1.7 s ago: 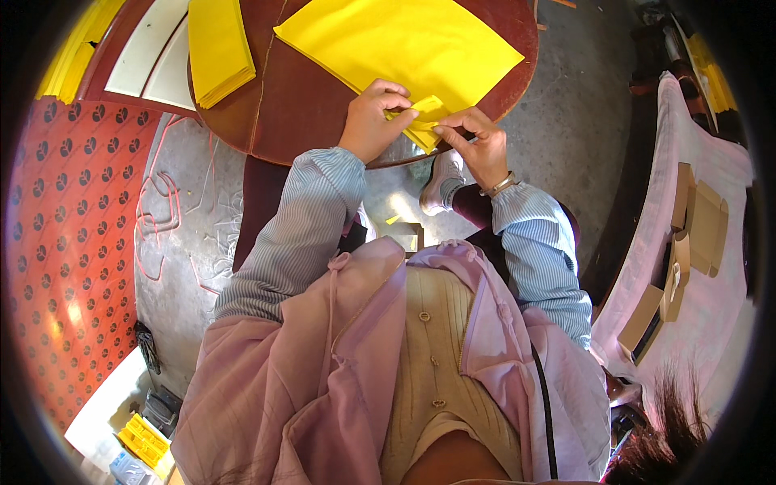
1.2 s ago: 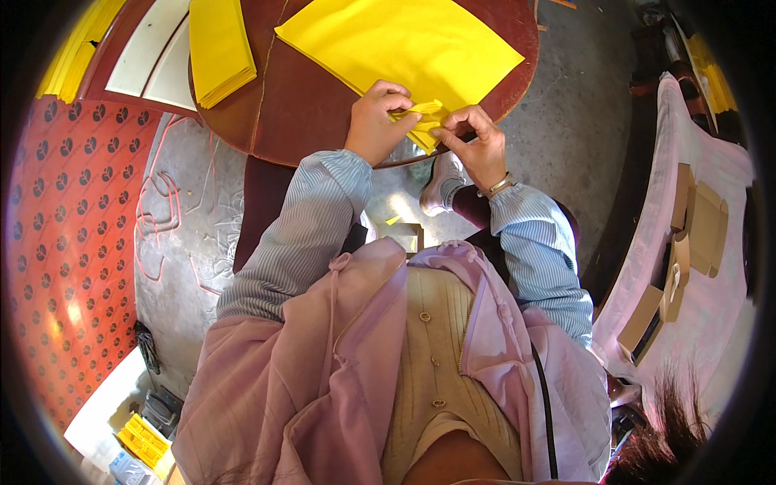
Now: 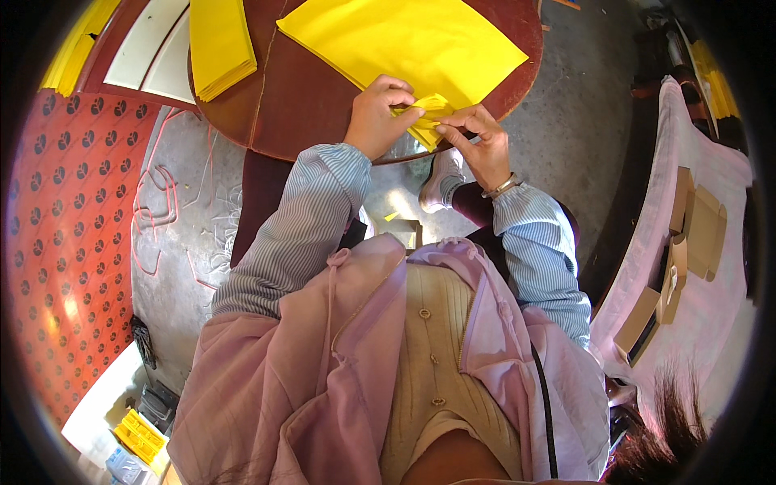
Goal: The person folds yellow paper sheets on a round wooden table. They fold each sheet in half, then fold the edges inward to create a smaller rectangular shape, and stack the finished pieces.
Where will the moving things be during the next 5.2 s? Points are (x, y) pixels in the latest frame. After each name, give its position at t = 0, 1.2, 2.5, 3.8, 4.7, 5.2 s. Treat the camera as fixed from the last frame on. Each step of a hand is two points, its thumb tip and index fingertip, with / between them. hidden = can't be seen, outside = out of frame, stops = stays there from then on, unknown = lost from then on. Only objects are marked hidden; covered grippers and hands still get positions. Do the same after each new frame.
bunch of yellow paper sheets: (403, 47) (403, 41) (411, 31) (405, 43) stops
left hand: (419, 112)/(410, 102) (423, 127)/(420, 115) (417, 122)/(408, 113) (409, 121)/(410, 105) (410, 116)/(407, 105) (412, 110)/(408, 102)
right hand: (439, 133)/(442, 117) (446, 119)/(452, 117) (491, 71)/(495, 67) (433, 129)/(438, 119) stops

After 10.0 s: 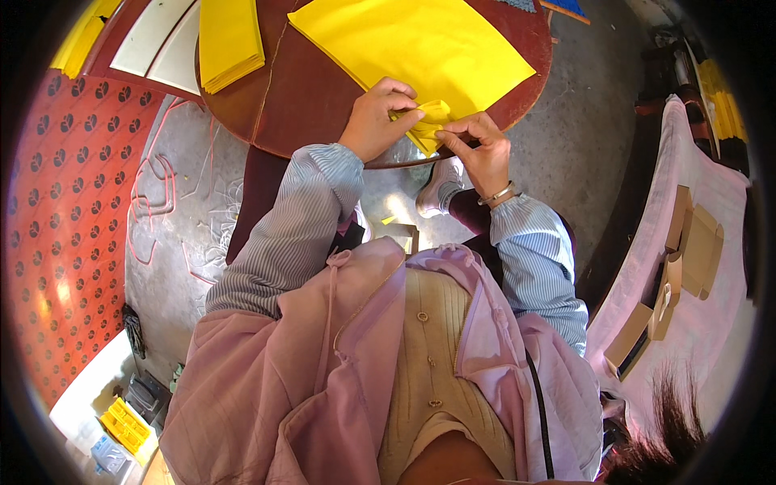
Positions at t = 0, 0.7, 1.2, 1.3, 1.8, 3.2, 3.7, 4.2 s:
bunch of yellow paper sheets: (411, 46) (412, 46) (412, 47) (412, 47) (415, 46) (418, 74) (412, 79) (411, 87)
left hand: (417, 116)/(413, 109) (419, 119)/(413, 109) (418, 118)/(412, 109) (417, 118)/(412, 109) (413, 116)/(411, 109) (348, 36)/(364, 33) (343, 39)/(341, 19) (329, 45)/(315, 15)
right hand: (440, 135)/(446, 127) (440, 134)/(448, 123) (440, 135)/(445, 127) (440, 135)/(446, 128) (438, 134)/(445, 130) (495, 133)/(500, 120) (506, 106)/(511, 101) (491, 116)/(526, 100)

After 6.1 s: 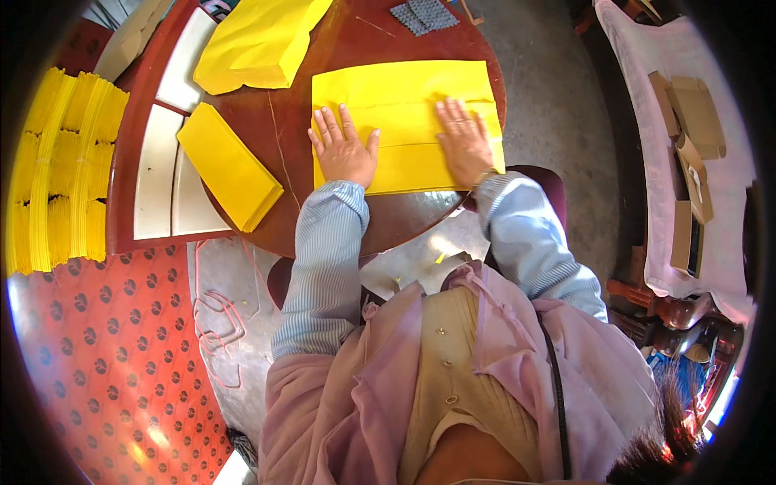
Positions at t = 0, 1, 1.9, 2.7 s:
bunch of yellow paper sheets: (409, 145) (406, 129) (416, 146) (406, 151)
left hand: (376, 130)/(342, 103) (383, 118)/(372, 116) (391, 104)/(414, 74) (408, 153)/(417, 137)
right hand: (436, 135)/(436, 105) (460, 123)/(457, 101) (474, 130)/(477, 105) (487, 143)/(468, 131)

